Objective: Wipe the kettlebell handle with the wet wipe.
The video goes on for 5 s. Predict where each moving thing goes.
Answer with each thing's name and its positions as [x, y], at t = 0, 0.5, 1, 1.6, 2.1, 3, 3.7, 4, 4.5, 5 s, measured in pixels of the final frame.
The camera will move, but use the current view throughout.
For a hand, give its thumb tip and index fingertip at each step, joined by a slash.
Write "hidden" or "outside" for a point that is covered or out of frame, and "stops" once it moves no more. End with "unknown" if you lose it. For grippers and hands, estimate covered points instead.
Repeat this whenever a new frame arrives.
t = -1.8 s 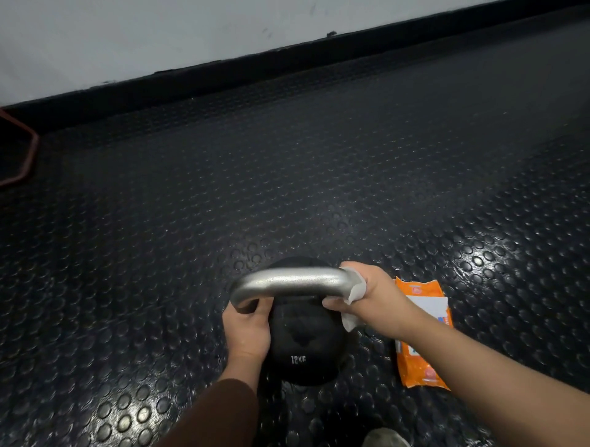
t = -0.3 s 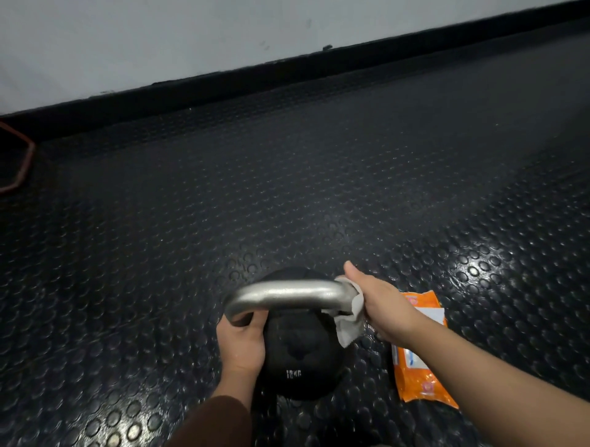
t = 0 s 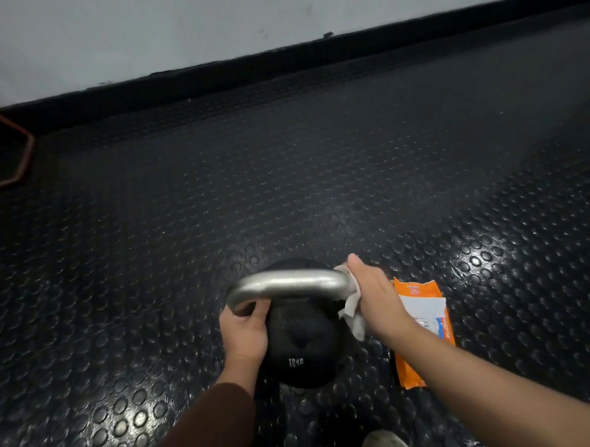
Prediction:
right hand: [349, 256]/[339, 298] [344, 248]/[339, 293] [330, 246]/[338, 291] [339, 244]/[339, 296] [338, 254]/[342, 296] [338, 250]/[338, 294] [350, 261]/[345, 283] [335, 252]/[350, 295] [345, 254]/[345, 293] [349, 259]/[341, 291]

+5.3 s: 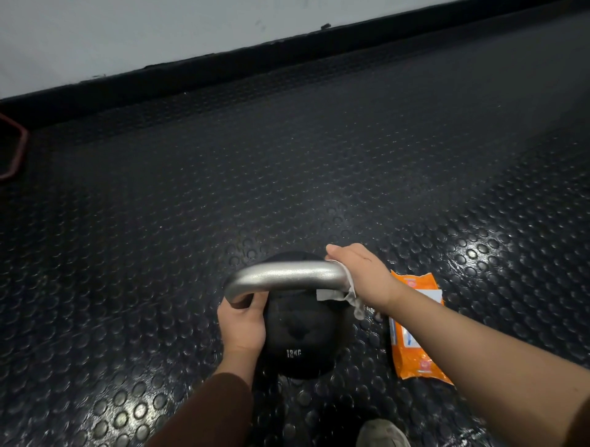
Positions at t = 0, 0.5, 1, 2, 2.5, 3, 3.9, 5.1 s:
right hand: [327, 243]/[339, 281] [338, 248]/[339, 282] [343, 265]/[336, 281] [343, 254]/[335, 275] [340, 254]/[340, 284] [341, 252]/[334, 281] [341, 251]/[337, 277] [325, 291]/[331, 278]

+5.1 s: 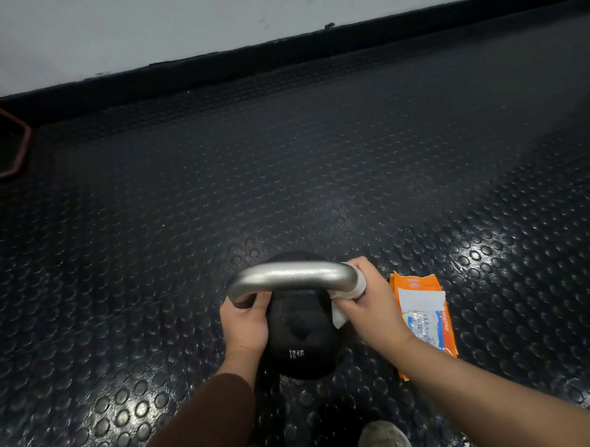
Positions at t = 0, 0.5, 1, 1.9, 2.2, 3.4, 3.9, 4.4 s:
white wet wipe: [348, 295] [343, 298] [349, 306] [338, 312] [341, 313] [335, 312] [368, 304] [388, 301]
left hand: [266, 282]/[264, 285] [266, 283]/[263, 285] [266, 283]/[262, 283] [266, 283]/[264, 285] [267, 282]/[263, 285] [267, 284]/[263, 285] [269, 281]/[260, 285] [371, 350]/[362, 370]
right hand: [329, 291]/[335, 278] [329, 288]/[333, 283] [327, 305]/[330, 289] [318, 286]/[330, 282] [323, 300]/[328, 285] [320, 280]/[328, 282] [353, 302]/[342, 278] [390, 304]/[384, 290]

